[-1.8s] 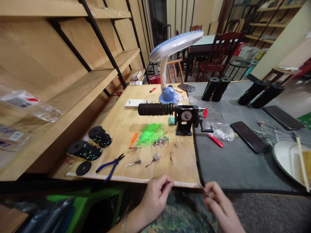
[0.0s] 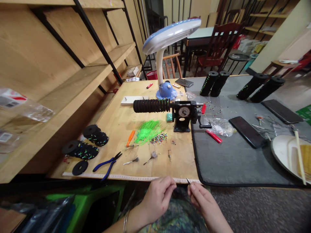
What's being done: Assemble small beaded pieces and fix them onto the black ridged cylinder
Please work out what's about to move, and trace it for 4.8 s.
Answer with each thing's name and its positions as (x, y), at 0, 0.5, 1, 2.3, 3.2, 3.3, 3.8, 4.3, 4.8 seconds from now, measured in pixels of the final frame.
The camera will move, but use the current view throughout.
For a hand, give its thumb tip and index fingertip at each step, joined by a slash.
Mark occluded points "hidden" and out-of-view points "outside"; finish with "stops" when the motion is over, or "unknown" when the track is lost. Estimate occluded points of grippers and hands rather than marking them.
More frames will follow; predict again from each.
small metal thread snips: (189, 183) (210, 163) (211, 166) stops
left hand: (173, 185)/(175, 192) (172, 177)/(169, 183) (164, 172)/(164, 177) (132, 197)/(139, 194) (128, 197)/(132, 188) (128, 197)/(132, 188) (129, 195)/(132, 183) (133, 196)/(135, 178) (135, 195)/(136, 178)
right hand: (190, 183)/(188, 195) (208, 165)/(209, 158) (162, 170)/(163, 173) (145, 176)/(148, 181) (134, 174)/(137, 179) (134, 174)/(137, 179) (135, 174)/(137, 179) (146, 175)/(146, 179) (156, 174)/(159, 180)

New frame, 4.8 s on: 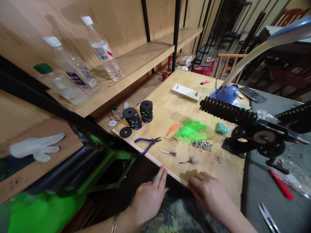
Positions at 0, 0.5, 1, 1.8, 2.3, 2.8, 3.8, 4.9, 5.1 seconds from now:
left hand: (161, 186)/(166, 171) (161, 186)/(165, 171) (160, 186)/(165, 171) (162, 186)/(165, 171) (192, 188)/(195, 191) (187, 183)/(187, 187) (189, 181)/(188, 185) (188, 175)/(186, 181) (187, 176)/(186, 180)
right hand: (191, 183)/(192, 191) (195, 186)/(193, 193) (195, 191)/(194, 198) (197, 187)/(197, 194) (198, 186)/(199, 193) (200, 184)/(197, 188) (198, 180)/(194, 184) (201, 178)/(199, 179) (200, 178)/(198, 179)

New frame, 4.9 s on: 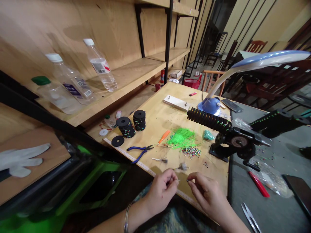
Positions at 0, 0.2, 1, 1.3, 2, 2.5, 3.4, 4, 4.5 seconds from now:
left hand: (178, 180)/(176, 186) (177, 181)/(176, 185) (188, 184)/(188, 190) (186, 183)/(185, 186) (182, 180)/(180, 184) (184, 180)/(182, 184) (184, 181)/(183, 185) (185, 181)/(184, 185) (184, 182)/(184, 183)
right hand: (189, 182)/(188, 183) (189, 182)/(187, 183) (197, 188)/(186, 172) (201, 180)/(192, 174) (196, 173)/(194, 179) (191, 180)/(184, 179) (193, 181)/(190, 186) (191, 180)/(189, 183) (192, 178)/(190, 182)

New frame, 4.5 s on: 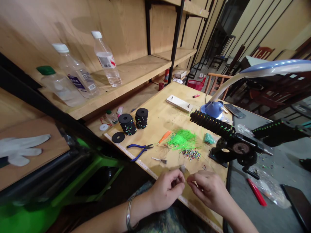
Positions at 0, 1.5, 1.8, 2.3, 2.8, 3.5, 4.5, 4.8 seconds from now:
left hand: (183, 185)/(183, 186) (185, 183)/(190, 176) (199, 179)/(200, 173) (204, 173)/(202, 177) (205, 175)/(203, 177) (199, 176)/(202, 181) (200, 179)/(197, 182) unknown
right hand: (191, 181)/(188, 185) (208, 175)/(198, 172) (206, 171)/(198, 171) (210, 173)/(203, 174) (210, 172)/(204, 176) (211, 173)/(207, 176) (211, 176)/(201, 171) (279, 175)/(266, 165)

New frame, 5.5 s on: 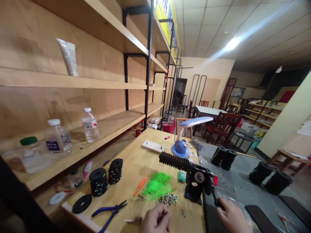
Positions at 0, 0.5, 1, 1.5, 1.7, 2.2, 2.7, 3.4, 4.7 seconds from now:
black winder crank handle: (219, 204) (225, 194) (223, 183) (222, 180) (221, 178) (219, 176) (216, 176) (215, 177) (213, 191)
left hand: (174, 211)/(170, 220) (176, 182)/(175, 189) (179, 172)/(179, 177) (179, 173)/(180, 177) (178, 173)/(179, 177) (179, 173)/(179, 176) (180, 175)/(179, 177) (178, 174)/(177, 182) (179, 168)/(178, 176)
right hand: (219, 205)/(215, 203) (223, 194)/(219, 191) (222, 184)/(217, 180) (221, 181)/(216, 177) (220, 179)/(215, 176) (218, 177)/(213, 174) (216, 177)/(211, 174) (215, 178)/(210, 175) (213, 194)/(209, 194)

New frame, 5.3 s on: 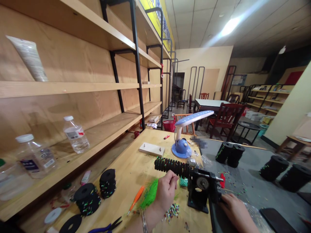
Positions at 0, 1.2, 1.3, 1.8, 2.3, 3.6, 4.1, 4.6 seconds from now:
right hand: (221, 201)/(217, 203) (215, 224)/(214, 219) (201, 229)/(198, 228) (189, 222)/(185, 224) (189, 216)/(188, 222) (181, 172)/(182, 172) stops

